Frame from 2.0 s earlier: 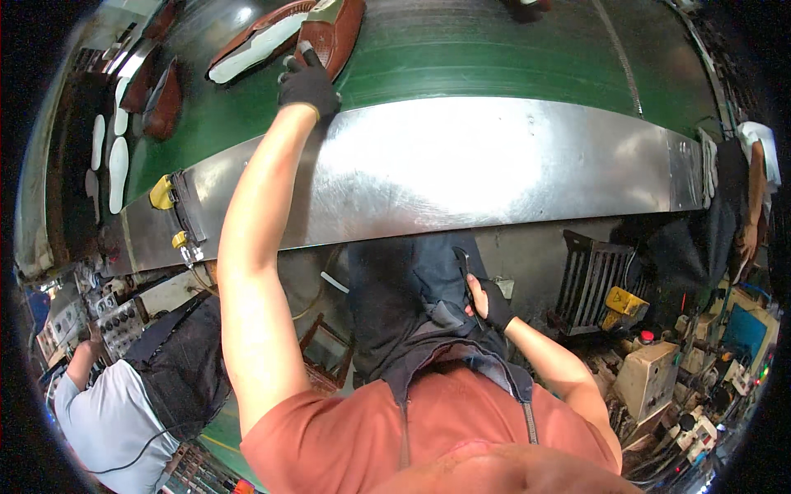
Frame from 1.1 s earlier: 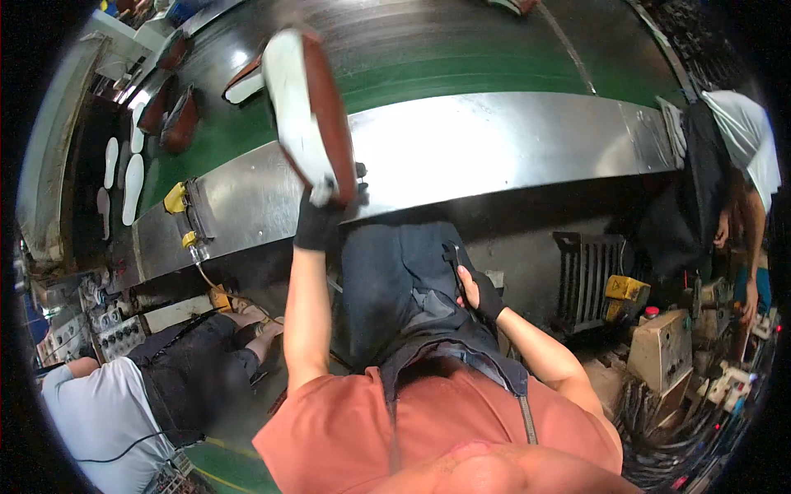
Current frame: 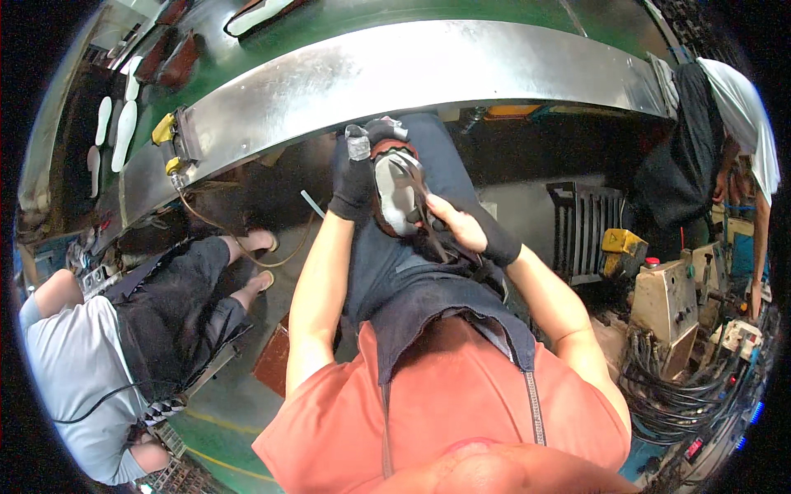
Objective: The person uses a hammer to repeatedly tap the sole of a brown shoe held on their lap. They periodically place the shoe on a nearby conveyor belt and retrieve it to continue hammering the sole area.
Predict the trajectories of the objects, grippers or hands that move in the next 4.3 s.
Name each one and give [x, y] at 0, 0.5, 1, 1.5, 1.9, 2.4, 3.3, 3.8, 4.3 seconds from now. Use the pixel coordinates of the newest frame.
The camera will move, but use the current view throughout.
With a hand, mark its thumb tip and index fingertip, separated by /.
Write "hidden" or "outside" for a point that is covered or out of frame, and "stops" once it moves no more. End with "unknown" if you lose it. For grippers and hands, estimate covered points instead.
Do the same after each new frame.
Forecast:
metal hammer pliers: [418, 198] [392, 214] [400, 191] [409, 168] [415, 184] [412, 170] [421, 237] [429, 250] [465, 208]
brown leather shoe: [397, 188] [385, 187] [398, 247] [401, 202] [404, 204] [405, 200] [409, 196] [406, 196] [389, 199]
left hand: [359, 129]/[397, 137] [367, 170]/[379, 160] [427, 288]/[377, 237] [389, 189]/[377, 177] [396, 229]/[382, 208] [398, 185]/[374, 170] [403, 245]/[407, 233] [425, 256]/[411, 234] [383, 195]/[350, 170]
right hand: [432, 196]/[416, 212] [398, 236]/[395, 231] [450, 303]/[450, 282] [417, 166]/[421, 191] [423, 187]/[448, 191] [427, 177]/[458, 175] [432, 242]/[440, 239] [437, 263]/[448, 249] [475, 225]/[482, 233]

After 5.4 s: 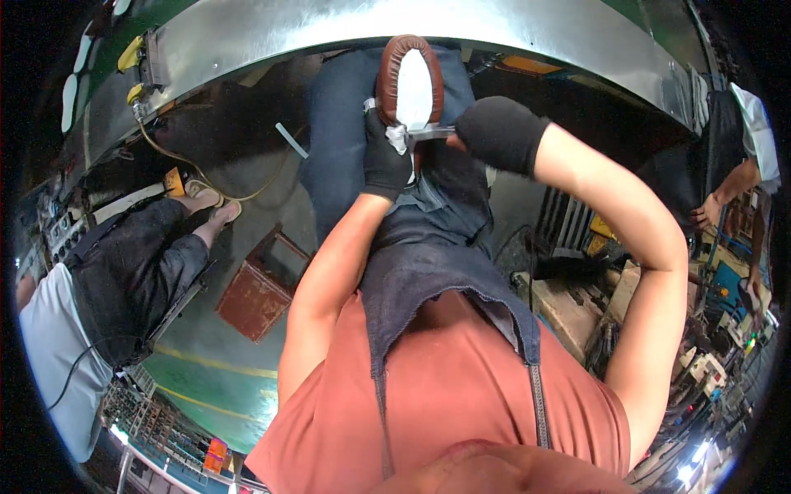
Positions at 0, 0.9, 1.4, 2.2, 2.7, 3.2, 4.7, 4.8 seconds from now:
metal hammer pliers: [435, 132] [473, 125] [451, 141] [472, 186] [457, 128] [454, 125] [415, 140] [397, 148]
brown leather shoe: [409, 105] [424, 113] [412, 121] [396, 110] hidden hidden hidden hidden
brown leather shoe: hidden hidden hidden hidden outside outside [399, 146] [391, 139]
left hand: [416, 136]/[376, 104] [422, 119]/[402, 96] [399, 130]/[397, 110] [400, 119]/[386, 93] outside outside [372, 70]/[417, 95] [368, 85]/[405, 95]
right hand: [450, 147]/[468, 139] [490, 144]/[507, 134] [474, 159]/[494, 155] [475, 194]/[465, 212] [460, 135]/[458, 161] [459, 133]/[456, 161] [422, 162]/[413, 180] [404, 173]/[399, 181]

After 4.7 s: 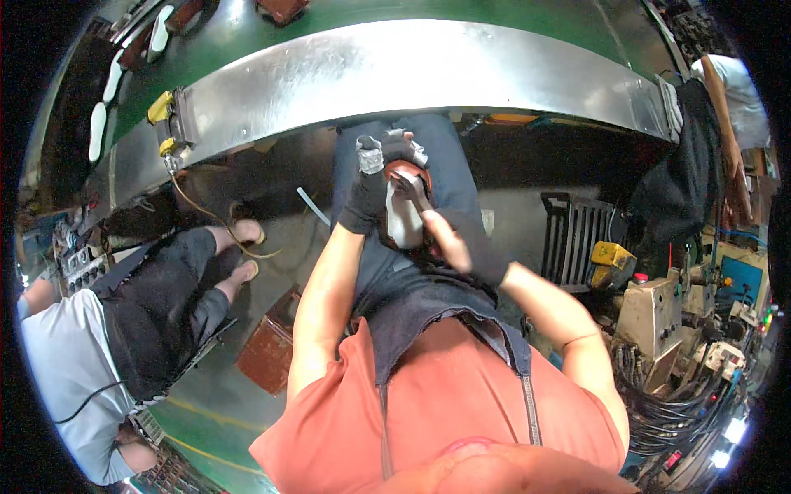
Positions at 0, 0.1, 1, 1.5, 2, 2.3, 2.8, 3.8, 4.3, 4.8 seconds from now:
metal hammer pliers: [418, 198] [404, 205] [424, 223] [436, 234] [429, 165] [416, 197] [408, 174] [424, 230] [442, 220] [477, 217]
brown leather shoe: [405, 201] [399, 196] [409, 258] [408, 195] [407, 204] [404, 203] [404, 202] [411, 201] [407, 204] [414, 194]
left hand: [380, 141]/[417, 159] [378, 153]/[407, 160] [447, 292]/[418, 244] [394, 203]/[411, 198] [402, 222]/[387, 201] [395, 230]/[394, 200] [405, 192]/[380, 167] [408, 247]/[410, 233] [412, 254]/[397, 227] [414, 208]/[389, 182]
right hand: [425, 215]/[419, 232] [411, 226]/[407, 233] [455, 324]/[446, 304] [443, 250]/[442, 255] [438, 171]/[444, 194] [429, 207]/[452, 205] [432, 189]/[456, 189] [436, 236]/[448, 233] [454, 231]/[468, 237] [485, 228]/[480, 243]

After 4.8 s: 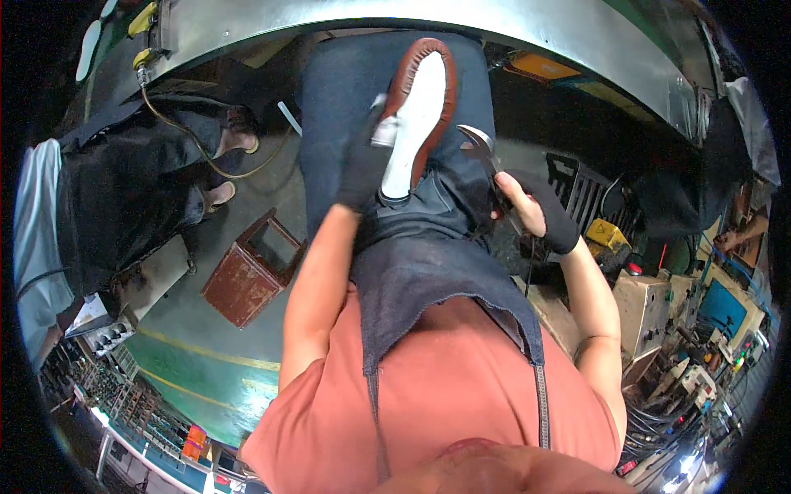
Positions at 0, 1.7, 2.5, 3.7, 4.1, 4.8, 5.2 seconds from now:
metal hammer pliers: [488, 158] [462, 131] [451, 141] [462, 147] [450, 100] [458, 103] [471, 142]
brown leather shoe: [417, 117] [448, 100] [441, 111] outside hidden hidden hidden
brown leather shoe: hidden hidden hidden outside outside outside [370, 136]
left hand: [413, 135]/[387, 103] [428, 113]/[421, 87] [405, 93]/[411, 80] outside outside outside [376, 99]/[380, 78]
right hand: [497, 173]/[486, 189] [481, 145]/[499, 152] [466, 158]/[482, 150] [469, 160]/[445, 187] [459, 99]/[448, 137] [470, 103]/[450, 133] [486, 158]/[454, 184]

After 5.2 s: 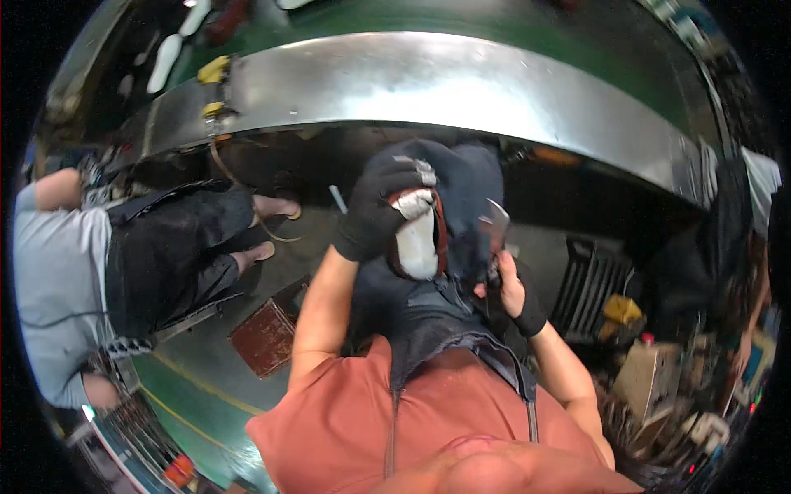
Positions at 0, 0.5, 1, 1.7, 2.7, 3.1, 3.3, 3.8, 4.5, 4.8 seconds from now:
metal hammer pliers: [496, 237] [464, 231] [468, 219] [472, 201] [490, 203] [473, 250] [477, 246] [466, 265] [508, 251] [503, 236]
brown leather shoe: [417, 232] [450, 230] [435, 291] [439, 222] [444, 222] [444, 224] [445, 221] [446, 220] [430, 219] [462, 205]
left hand: [423, 202]/[427, 184] [448, 162]/[473, 185] [447, 328]/[417, 254] [429, 194]/[432, 184] [450, 195]/[426, 168] [426, 281]/[427, 267] [432, 262]/[432, 252] [435, 277]/[427, 257] [437, 190]/[417, 155] [446, 231]/[434, 203]
right hand: [507, 252]/[480, 272] [474, 238]/[451, 254] [443, 347]/[447, 323] [484, 218]/[474, 245] [500, 219]/[525, 223] [481, 262]/[488, 278] [486, 256]/[490, 268] [472, 284]/[482, 283] [518, 271]/[519, 282] [512, 257]/[518, 267]

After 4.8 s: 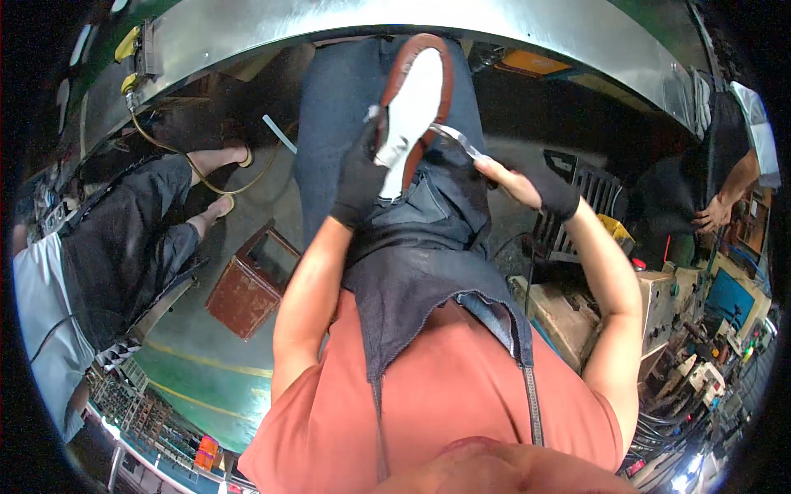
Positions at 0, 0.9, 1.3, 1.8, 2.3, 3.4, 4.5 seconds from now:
metal hammer pliers: [465, 144] [385, 200] [433, 113] [422, 168] [444, 129] [445, 118] [433, 98]
brown leather shoe: [412, 114] [395, 104] [413, 116] [411, 108] [407, 118] [404, 124] hidden
left hand: [395, 146]/[378, 116] [387, 116]/[361, 89] [376, 90]/[404, 85] [403, 98]/[400, 84] [417, 108]/[403, 83] [424, 150]/[396, 103] outside
right hand: [478, 167]/[487, 180] [422, 184]/[435, 169] [452, 132]/[474, 141] [458, 172]/[483, 162] [473, 156]/[478, 159] [450, 139]/[444, 157] [434, 97]/[434, 129]

